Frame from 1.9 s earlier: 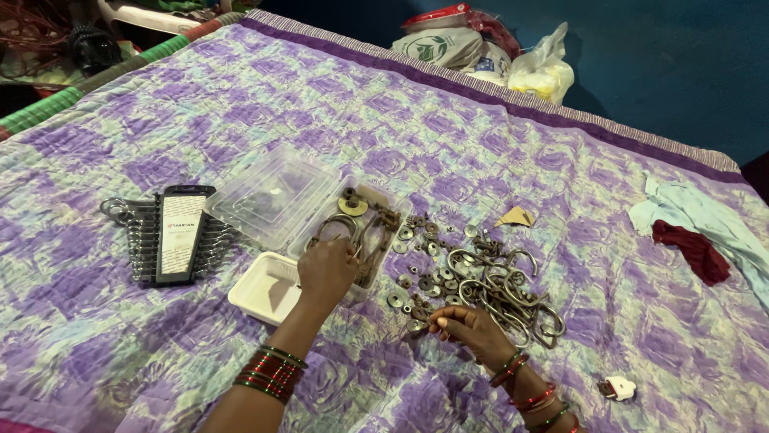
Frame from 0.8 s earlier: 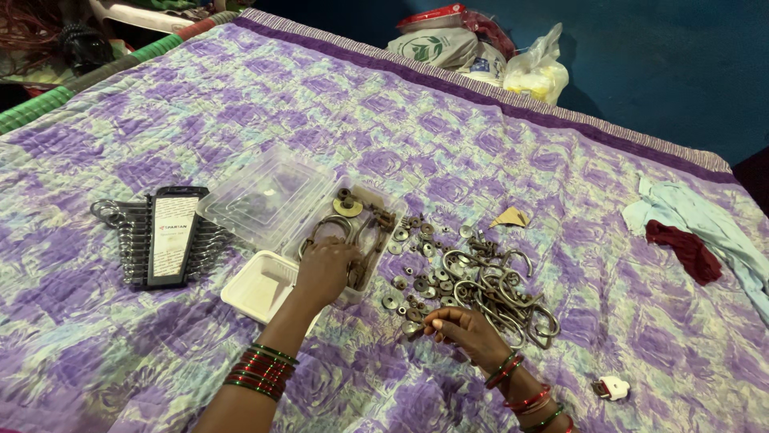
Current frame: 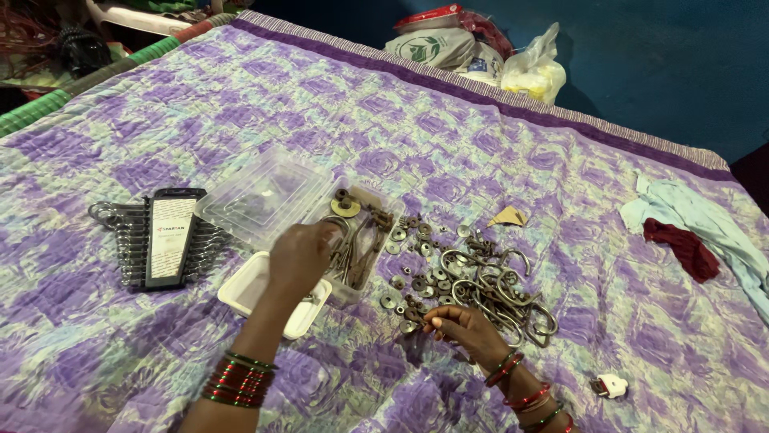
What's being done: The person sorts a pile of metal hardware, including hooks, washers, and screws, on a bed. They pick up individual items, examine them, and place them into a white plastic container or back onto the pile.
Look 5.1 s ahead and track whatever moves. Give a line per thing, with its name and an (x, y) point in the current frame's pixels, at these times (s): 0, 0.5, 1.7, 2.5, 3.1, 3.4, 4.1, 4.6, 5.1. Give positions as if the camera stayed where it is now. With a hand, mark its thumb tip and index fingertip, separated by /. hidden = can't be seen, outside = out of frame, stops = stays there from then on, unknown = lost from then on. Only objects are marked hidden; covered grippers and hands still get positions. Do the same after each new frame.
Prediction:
small dark screws: (329, 236) (304, 293) hidden (307, 297) stops
short rusty bolt: (417, 328) (417, 332) (417, 330) (454, 328) (450, 334) (442, 283) (370, 212) (368, 218) hidden
left hand: (323, 240)/(334, 226) (287, 278)/(283, 277) (307, 297)/(303, 285) (398, 328)/(396, 322) (394, 345)/(396, 343) (383, 357)/(387, 350) (392, 361)/(395, 352) (388, 366)/(392, 354) (379, 343)/(379, 338)
right hand: (436, 321)/(427, 320) (435, 322)/(426, 322) (435, 322)/(426, 321) (458, 325)/(457, 319) (453, 340)/(464, 342) (448, 289)/(452, 290) (373, 222)/(391, 220) (371, 214)/(379, 233) (443, 294)/(442, 297)

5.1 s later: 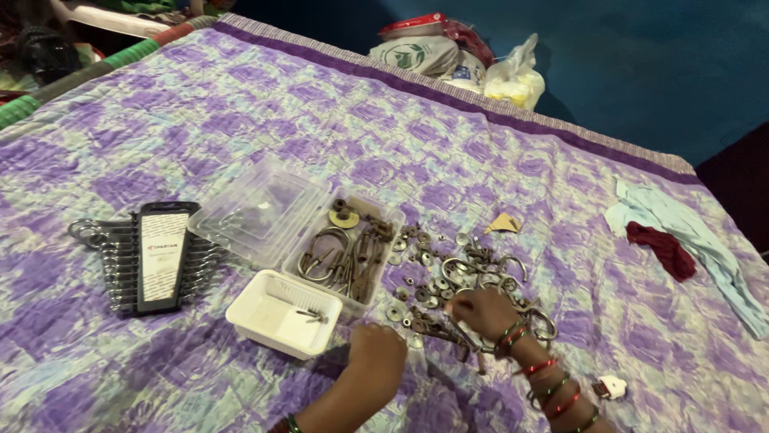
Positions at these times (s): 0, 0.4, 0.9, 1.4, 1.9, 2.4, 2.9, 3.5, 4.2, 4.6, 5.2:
small metal screw: hidden hidden (460, 328) (440, 333) (438, 331) (414, 280) (419, 304) (424, 303) (427, 306) (429, 309) (438, 324)
left hand: (391, 358)/(389, 354) (383, 345)/(384, 343) (382, 351)/(386, 335) (383, 350)/(387, 350) (448, 341)/(443, 329) (406, 283)/(407, 276) (418, 302)/(419, 292) (419, 307)/(422, 299) (420, 309)/(422, 301) (425, 314)/(424, 306) (435, 327)/(434, 318)
right hand: (452, 306)/(451, 309) (451, 337)/(453, 332) (462, 334)/(463, 327) (451, 338)/(439, 338) (441, 333)/(441, 338) (453, 323)/(444, 312) (436, 325)/(433, 314) (452, 313)/(443, 299) (448, 315)/(441, 303) (448, 316)/(441, 307) (453, 307)/(453, 342)

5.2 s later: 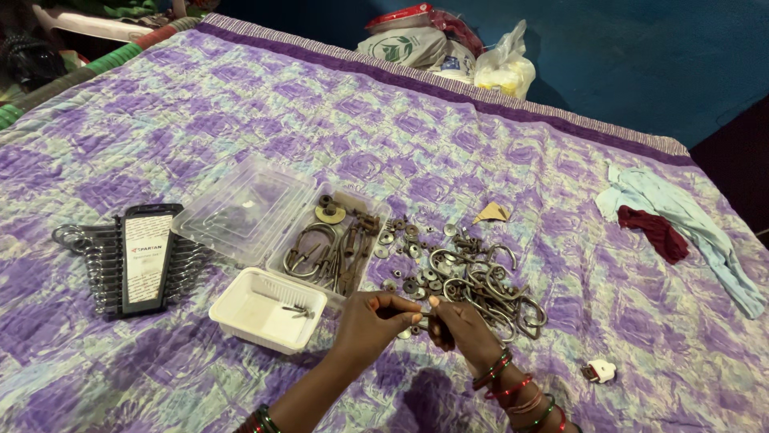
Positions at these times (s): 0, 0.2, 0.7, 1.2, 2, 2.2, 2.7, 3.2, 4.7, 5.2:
small metal screw: (421, 314) (418, 308) (414, 306) (414, 310) (406, 314) (408, 318) (406, 299) (356, 251) (369, 255) (376, 263)
small metal nut: (429, 314) (429, 308) (422, 306) (421, 309) (416, 313) (417, 319) (417, 300) (422, 310) hidden hidden
left hand: (417, 317)/(417, 308) (412, 312)/(412, 304) (409, 311)/(409, 302) (410, 311)/(413, 303) (400, 313)/(398, 333) (405, 314)/(395, 336) (404, 299)/(394, 305) (353, 253)/(358, 277) (370, 256)/(364, 265) (375, 265)/(366, 268)
right hand: (437, 297)/(438, 332) (444, 290)/(426, 316) (432, 303)/(423, 309) (431, 302)/(423, 320) (422, 323)/(424, 309) (432, 331)/(424, 321) (426, 312)/(419, 292) (417, 315)/(417, 301) (432, 315)/(425, 308) (419, 339)/(422, 331)

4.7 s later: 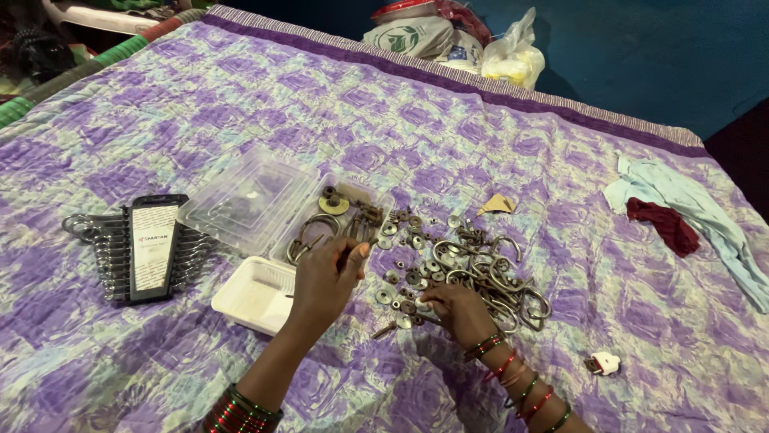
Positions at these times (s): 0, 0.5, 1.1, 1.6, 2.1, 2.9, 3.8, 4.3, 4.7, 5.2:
small metal screw: (367, 245) (373, 253) (375, 254) (380, 260) (393, 276) (427, 317) (432, 325) stops
small dark nut: hidden hidden (422, 314) (415, 293) (411, 278) (442, 317) (445, 325) stops
left hand: (367, 246)/(362, 255) (372, 255)/(364, 258) (375, 257)/(363, 258) (379, 263)/(367, 262) (393, 278)/(383, 272) (431, 323)/(422, 316) (436, 333)/(426, 326) (442, 339)/(433, 331) stops
right hand: (432, 305)/(425, 298) (418, 329)/(422, 321) (424, 325)/(418, 314) (421, 295)/(417, 289) (418, 291)/(415, 283) (450, 323)/(444, 308) (450, 332)/(442, 317) (465, 318)/(453, 349) (457, 331)/(450, 320) (452, 332)/(444, 320)

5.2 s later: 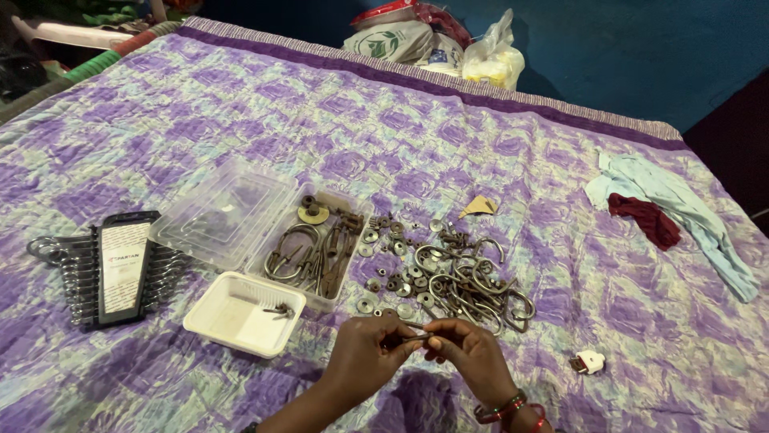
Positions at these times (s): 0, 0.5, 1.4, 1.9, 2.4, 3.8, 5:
small dark nut: (429, 337) (429, 334) (427, 341) (429, 350) (420, 347) (364, 288) (350, 252)
left hand: (419, 347)/(411, 341) (420, 345)/(410, 339) (419, 346)/(409, 339) (420, 358)/(409, 352) (412, 349)/(396, 347) (350, 335)/(343, 334) (356, 351)/(355, 352)
right hand: (434, 341)/(427, 329) (437, 340)/(428, 323) (428, 341)/(429, 332) (436, 337)/(440, 367) (417, 353)/(420, 344) (370, 293)/(369, 286) (355, 253)/(353, 251)

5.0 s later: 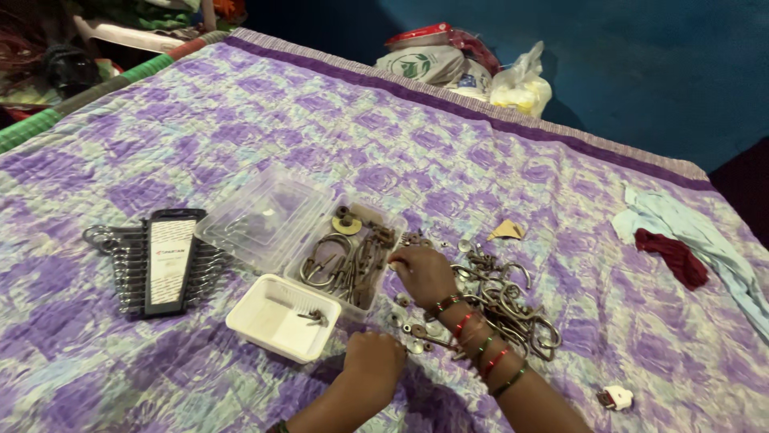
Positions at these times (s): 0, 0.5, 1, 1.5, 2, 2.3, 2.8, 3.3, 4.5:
left hand: (389, 360)/(388, 362) (392, 364)/(390, 363) (397, 374)/(388, 362) (400, 382)/(388, 356) (402, 382)/(392, 354) (403, 383)/(391, 354) (401, 383)/(391, 355) (403, 383)/(392, 355) (429, 373)/(416, 369)
right hand: (395, 264)/(393, 262) (381, 256)/(377, 255) (503, 308)/(498, 300) (505, 339)/(507, 313) (490, 351)/(494, 339) (491, 347)/(494, 338) (485, 337)/(486, 328) (492, 340)/(487, 335) (479, 377)/(480, 374)

